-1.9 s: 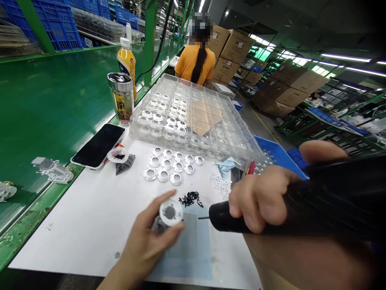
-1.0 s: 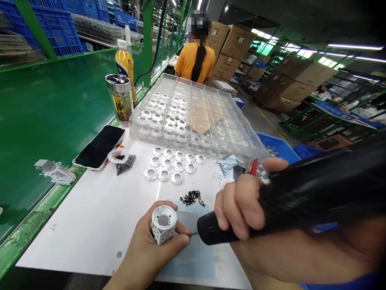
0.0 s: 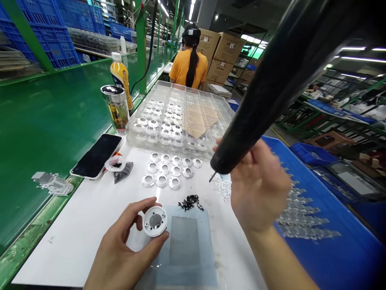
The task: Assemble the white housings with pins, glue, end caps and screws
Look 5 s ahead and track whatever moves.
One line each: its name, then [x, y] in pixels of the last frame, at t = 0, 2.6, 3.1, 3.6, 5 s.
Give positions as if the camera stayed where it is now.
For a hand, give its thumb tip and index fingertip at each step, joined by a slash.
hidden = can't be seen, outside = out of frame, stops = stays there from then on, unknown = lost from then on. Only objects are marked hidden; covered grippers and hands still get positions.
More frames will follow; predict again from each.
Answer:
black electric screwdriver: [274, 85] hidden hidden [190, 81] [190, 81]
translucent glue bottle: hidden hidden hidden [262, 184] [232, 244]
right hand: [261, 152]/[235, 139] [296, 270]/[293, 263] [309, 251]/[306, 247] [263, 182]/[261, 178] [227, 242]/[214, 233]

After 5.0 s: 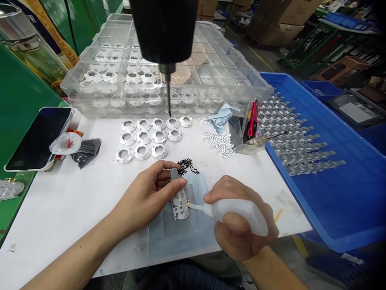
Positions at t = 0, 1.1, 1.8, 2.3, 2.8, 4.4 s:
translucent glue bottle: [236, 215] [248, 217] [240, 211] [257, 233] hidden [261, 232]
right hand: [229, 216]/[209, 203] [233, 223]/[212, 204] [228, 217]/[211, 202] [240, 245]/[217, 218] [331, 233]/[299, 228] [243, 236]/[221, 216]

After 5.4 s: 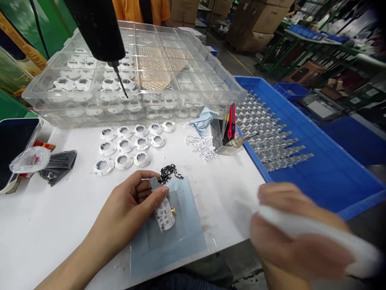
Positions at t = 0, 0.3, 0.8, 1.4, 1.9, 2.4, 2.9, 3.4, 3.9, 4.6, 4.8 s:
white tower-shaped housing: [163, 211] [164, 212] [164, 214] [163, 214] [163, 214] [163, 214] [162, 215] [162, 215] [162, 214] [167, 206] [181, 198]
translucent glue bottle: [267, 158] [273, 147] [249, 150] [246, 145] stops
small white pin: hidden hidden hidden hidden [205, 181] [178, 234] [168, 231] [166, 229] hidden hidden hidden
left hand: [167, 186]/[159, 178] [170, 188]/[161, 179] [171, 189]/[163, 180] [168, 190]/[164, 180] [167, 190]/[163, 180] [167, 191]/[164, 179] [168, 191]/[164, 180] [168, 191]/[164, 179] [164, 189]/[160, 175] [162, 185]/[154, 175] [171, 204]/[164, 181]

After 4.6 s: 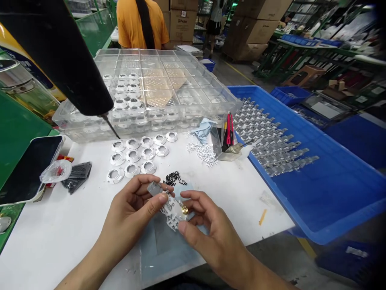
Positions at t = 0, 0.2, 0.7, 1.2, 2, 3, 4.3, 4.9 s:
white tower-shaped housing: [172, 209] [184, 202] [171, 204] [164, 200] [168, 209] [175, 211] stops
thin metal pick tool: hidden hidden hidden hidden [255, 134] [212, 222] [205, 209] [202, 210]
left hand: [167, 190]/[160, 182] [176, 207]/[169, 187] [175, 211]/[172, 190] [171, 207]/[166, 188] [163, 211]/[176, 192] [167, 213]/[183, 196] [167, 214]/[182, 198] [166, 214]/[181, 199]
right hand: [180, 221]/[180, 195] [197, 209]/[199, 183] [239, 174]/[237, 167] [238, 140]/[240, 139] [256, 138]/[253, 139] [222, 221]/[216, 219] [213, 212]/[208, 209] [207, 216]/[202, 213]

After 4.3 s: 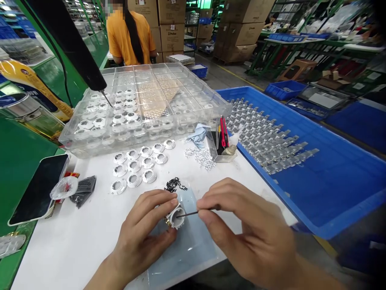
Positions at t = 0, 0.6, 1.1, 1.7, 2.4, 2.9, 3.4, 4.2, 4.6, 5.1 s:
white tower-shaped housing: [176, 217] [176, 218] [161, 204] [159, 203] [155, 199] [156, 198] [164, 207] [168, 218] [169, 222] [170, 222]
thin metal pick tool: [198, 212] [195, 213] [270, 128] hidden hidden hidden hidden hidden hidden hidden
white ring end cap: [162, 159] [162, 159] [162, 159] [162, 159] [199, 184] [207, 187] [190, 222] [192, 213] [183, 218] [184, 219]
left hand: [168, 220]/[180, 203] [168, 220]/[179, 204] [165, 210]/[163, 192] [165, 209]/[165, 191] [159, 204]/[159, 188] [160, 203]/[157, 187] [167, 212]/[169, 195] [173, 229]/[180, 205] [176, 233]/[185, 205] [176, 233]/[185, 204]
right hand: [206, 214]/[199, 211] [201, 218]/[194, 215] [265, 132]/[261, 132] [175, 162]/[173, 157] [202, 180]/[201, 180] [206, 188]/[207, 182] [205, 203]/[201, 189] [201, 223]/[191, 198] [194, 230]/[179, 200] [195, 233]/[181, 206]

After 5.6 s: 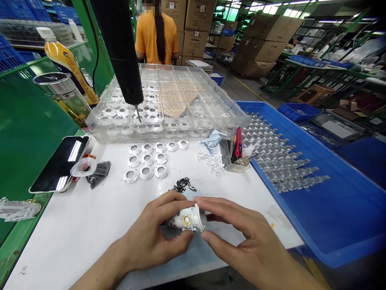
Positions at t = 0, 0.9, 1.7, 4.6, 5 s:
black electric screwdriver: [119, 50] [119, 50] [119, 50] [214, 145] [223, 132]
white tower-shaped housing: [184, 219] [162, 194] [182, 223] [178, 223] [179, 224]
white ring end cap: [200, 217] [165, 188] [183, 217] [179, 215] [179, 217]
left hand: [187, 232]/[203, 208] [170, 198]/[172, 182] [193, 231]/[175, 189] [197, 226]/[185, 196] [196, 224]/[186, 196]
right hand: [205, 232]/[195, 202] [203, 208]/[193, 189] [162, 52]/[174, 19] unknown

